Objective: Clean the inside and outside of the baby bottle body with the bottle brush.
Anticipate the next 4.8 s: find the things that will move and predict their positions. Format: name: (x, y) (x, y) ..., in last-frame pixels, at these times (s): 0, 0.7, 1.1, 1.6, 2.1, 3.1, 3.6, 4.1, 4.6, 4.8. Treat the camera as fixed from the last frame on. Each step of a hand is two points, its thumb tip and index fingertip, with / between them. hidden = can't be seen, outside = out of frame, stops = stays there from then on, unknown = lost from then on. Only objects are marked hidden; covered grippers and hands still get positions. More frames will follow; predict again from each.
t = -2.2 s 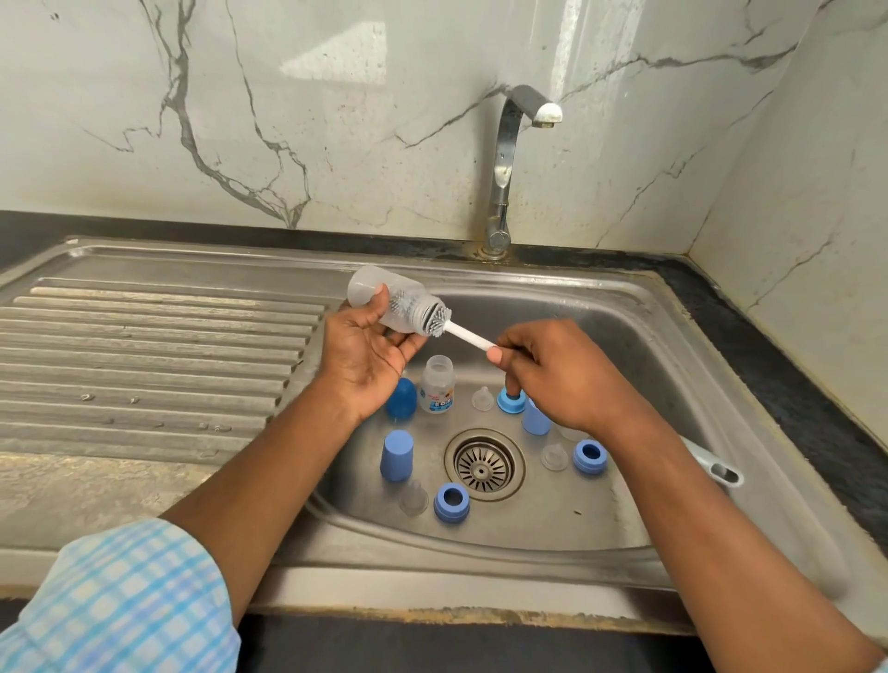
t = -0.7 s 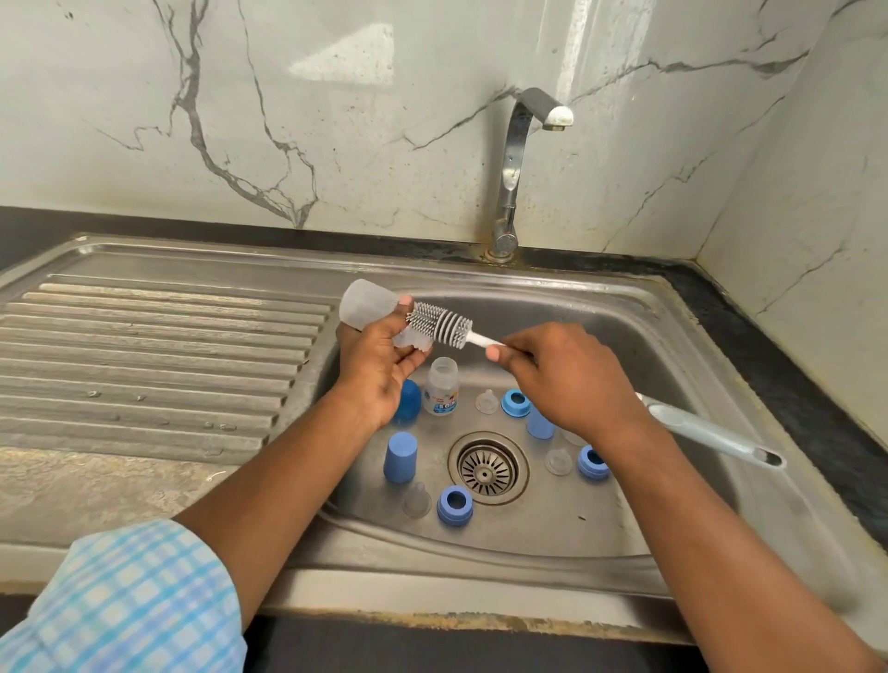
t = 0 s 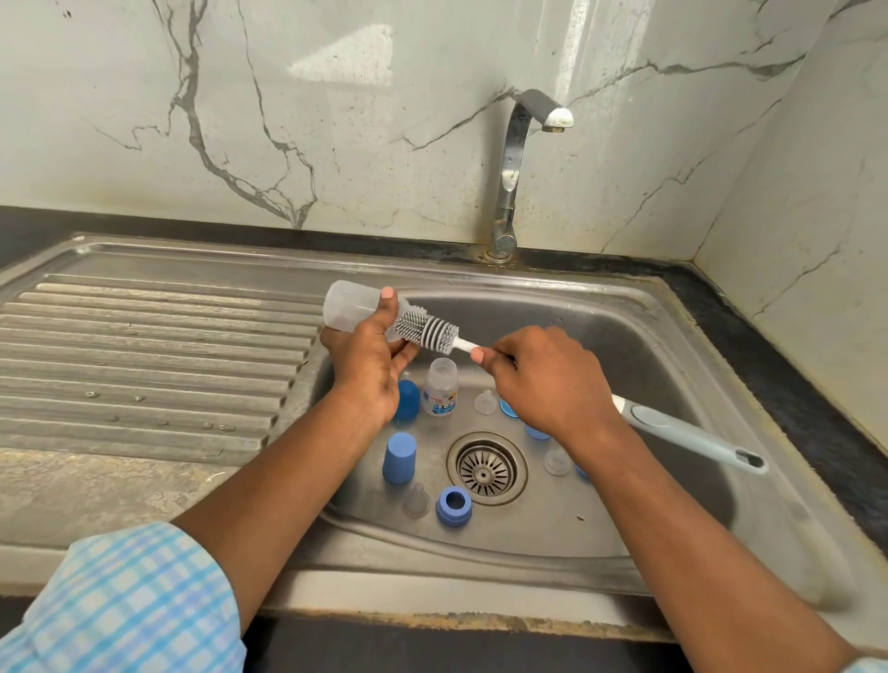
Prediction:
long-handled bottle brush: (469, 347) (488, 329) (489, 327) (474, 344) (492, 319) (477, 329) (471, 342) (468, 335) (479, 336) (487, 327)
clear plastic baby bottle: (369, 309) (391, 309) (389, 305) (369, 298) (398, 304) (385, 287) (381, 297) (375, 299) (385, 285) (391, 283)
left hand: (396, 296)/(368, 307) (414, 303)/(393, 305) (410, 301)/(404, 295) (404, 283)/(389, 282) (415, 294)/(414, 297) (395, 297)/(398, 285) (394, 279)/(401, 287) (378, 281)/(388, 289) (369, 265)/(395, 276) (374, 276)/(393, 284)
right hand: (476, 344)/(504, 380) (497, 328)/(524, 371) (497, 324)/(522, 365) (480, 341)/(515, 383) (503, 318)/(526, 365) (486, 327)/(517, 373) (479, 339)/(511, 383) (476, 334)/(508, 379) (487, 336)/(510, 379) (494, 327)/(521, 373)

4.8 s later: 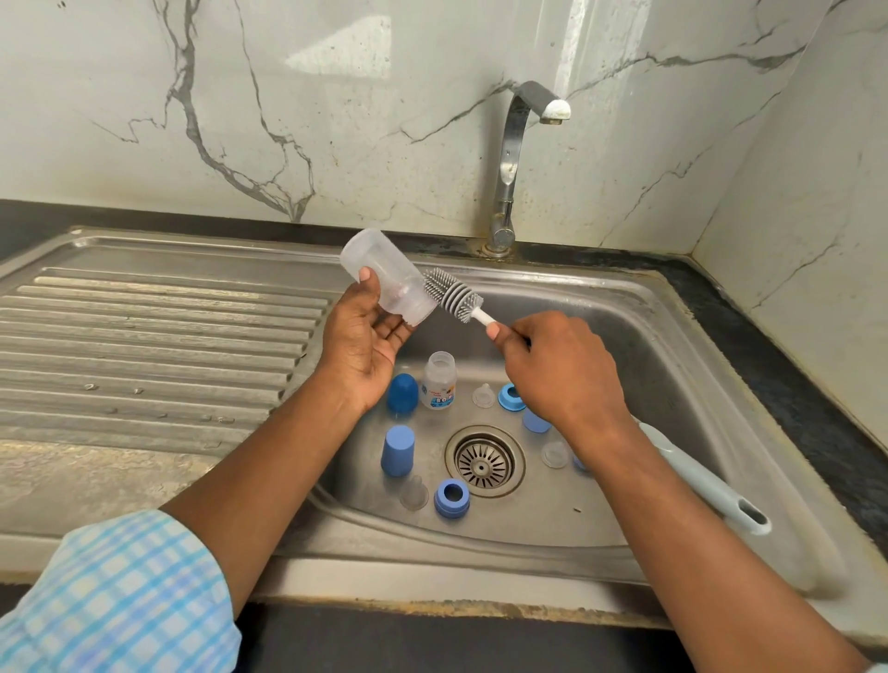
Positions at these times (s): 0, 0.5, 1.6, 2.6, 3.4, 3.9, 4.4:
long-handled bottle brush: (484, 319) (476, 318) (486, 323) (488, 310) (492, 317) (527, 293) (504, 298)
clear plastic baby bottle: (388, 276) (378, 288) (382, 292) (394, 291) (388, 296) (452, 285) (450, 284)
left hand: (372, 269)/(390, 277) (405, 282)/(401, 279) (407, 290)/(401, 279) (405, 281)/(408, 278) (361, 285)/(378, 294) (442, 305)/(439, 291) (451, 314)/(432, 280)
right hand: (491, 320)/(518, 365) (484, 320)/(513, 365) (493, 324)/(518, 367) (497, 310)/(521, 359) (500, 320)/(524, 366) (530, 296)/(538, 336) (510, 302)/(523, 339)

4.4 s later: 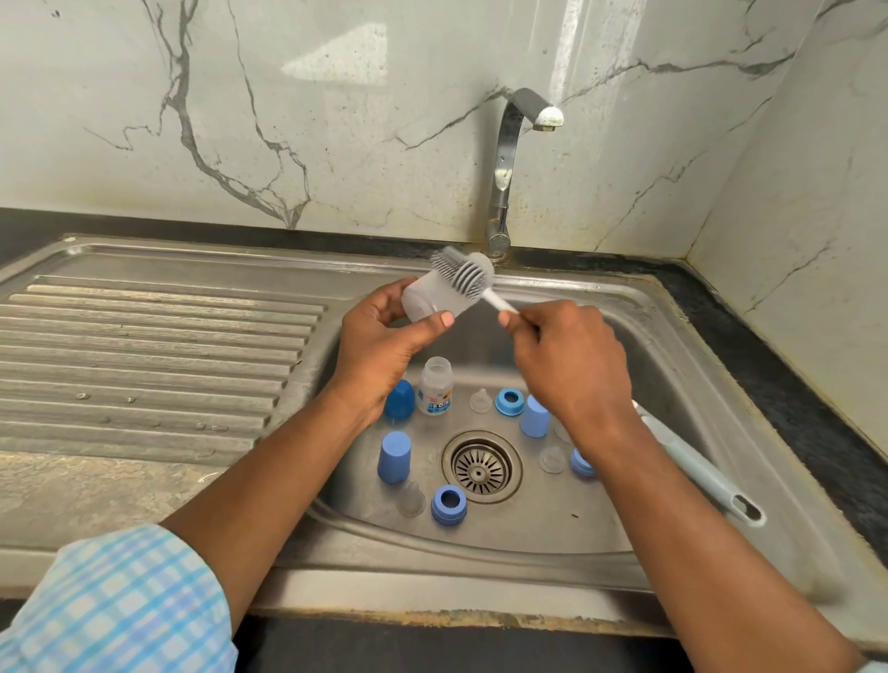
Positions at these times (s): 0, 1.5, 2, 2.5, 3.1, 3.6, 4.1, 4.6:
long-handled bottle brush: (499, 304) (493, 310) (513, 301) (513, 309) (492, 323) (492, 319) (514, 311) (502, 312)
left hand: (446, 320)/(427, 286) (406, 280)/(432, 294) (399, 275)/(436, 301) (395, 277)/(437, 304) (414, 291)/(441, 315) (406, 284)/(439, 314) (400, 281)/(436, 310) (401, 284)/(445, 310)
right hand: (505, 307)/(519, 345) (496, 317)/(522, 363) (515, 305)/(534, 352) (516, 313)/(541, 361) (492, 329)/(519, 373) (495, 325)/(513, 367) (518, 314)/(536, 358) (507, 319)/(530, 364)

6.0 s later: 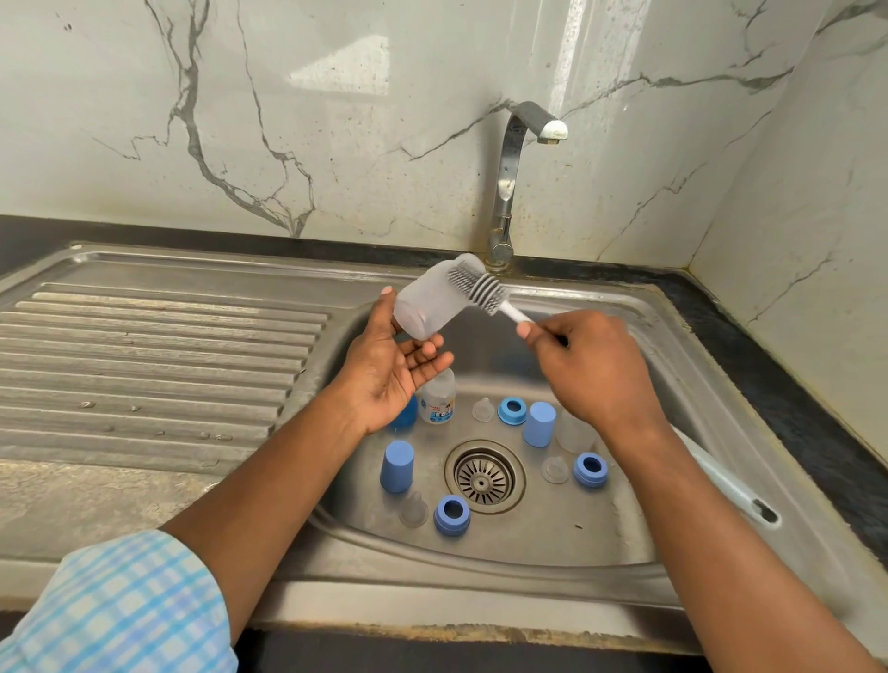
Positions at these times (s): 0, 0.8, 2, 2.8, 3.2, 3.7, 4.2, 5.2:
long-handled bottle brush: (516, 315) (478, 348) (496, 330) (499, 328) (507, 327) (511, 322) (500, 334) (522, 356)
clear plastic baby bottle: (437, 297) (440, 302) (431, 331) (437, 330) (434, 325) (436, 326) (432, 323) (436, 340)
left hand: (398, 289)/(433, 315) (409, 297)/(446, 324) (465, 343)/(441, 295) (470, 348)/(443, 299) (466, 338)/(441, 292) (459, 331)/(444, 299) (459, 338)/(441, 295) (443, 368)/(427, 324)
right hand: (519, 320)/(531, 357) (481, 353)/(503, 390) (501, 335)/(511, 366) (504, 333)/(525, 374) (511, 333)/(529, 374) (517, 326)/(536, 369) (503, 340)/(536, 385) (526, 359)/(551, 390)

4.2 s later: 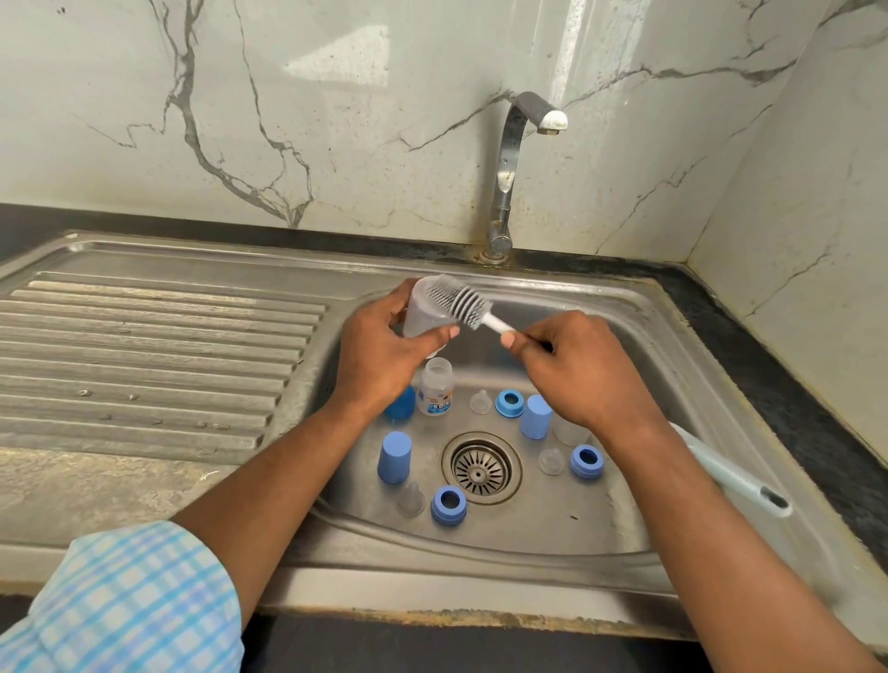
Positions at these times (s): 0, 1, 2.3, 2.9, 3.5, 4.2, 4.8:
long-handled bottle brush: (498, 325) (520, 348) (526, 364) (539, 359) (610, 356) (606, 346) (549, 344)
clear plastic baby bottle: (430, 314) (434, 331) (421, 406) (414, 408) stops
clear plastic baby bottle: (569, 430) (569, 430) (569, 430) (569, 430) (569, 430) (587, 403) (416, 326)
left hand: (457, 329)/(440, 285) (441, 359)/(426, 316) (415, 428)/(415, 375) (423, 436)/(405, 364) (512, 397)/(503, 375) (600, 417)/(578, 391) (427, 353)/(414, 304)
right hand: (501, 331)/(534, 376) (524, 351)/(548, 382) (530, 367)/(547, 395) (539, 362)/(556, 388) (626, 382)/(622, 381) (618, 363)/(617, 358) (554, 358)/(552, 354)

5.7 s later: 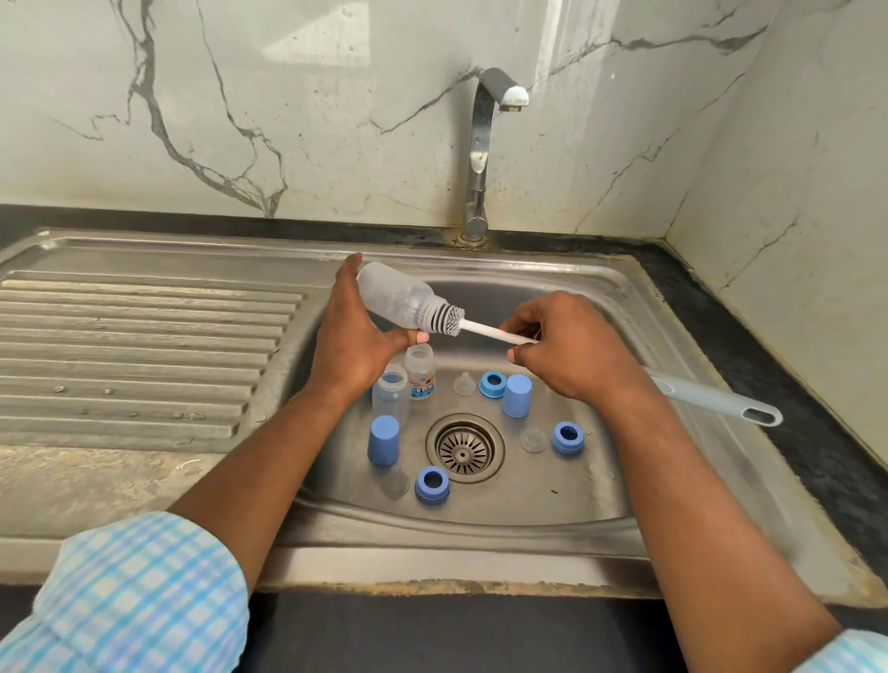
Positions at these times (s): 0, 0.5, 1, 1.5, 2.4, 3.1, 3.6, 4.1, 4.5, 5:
long-handled bottle brush: (506, 337) (503, 330) (480, 325) (442, 323) (448, 326) (463, 327) (455, 328) (469, 323) (455, 325) (464, 327)
clear plastic baby bottle: (404, 298) (405, 303) (421, 295) (356, 287) (400, 303) (377, 289) (394, 299) (370, 287) (407, 293) (370, 293)
left hand: (428, 334)/(362, 258) (394, 284)/(384, 279) (416, 286)/(406, 269) (371, 267)/(343, 269) (412, 276)/(399, 281) (382, 281)/(374, 265) (406, 282)/(389, 281) (365, 282)/(354, 269) (399, 281)/(405, 270) (373, 279)/(348, 271)
right hand: (512, 349)/(500, 334) (511, 335)/(498, 323) (477, 328)/(469, 324) (452, 317)/(460, 329) (450, 322)/(471, 347) (462, 328)/(474, 329) (460, 321)/(473, 338) (469, 323)/(471, 314) (459, 326)/(468, 335) (453, 327)/(465, 327)

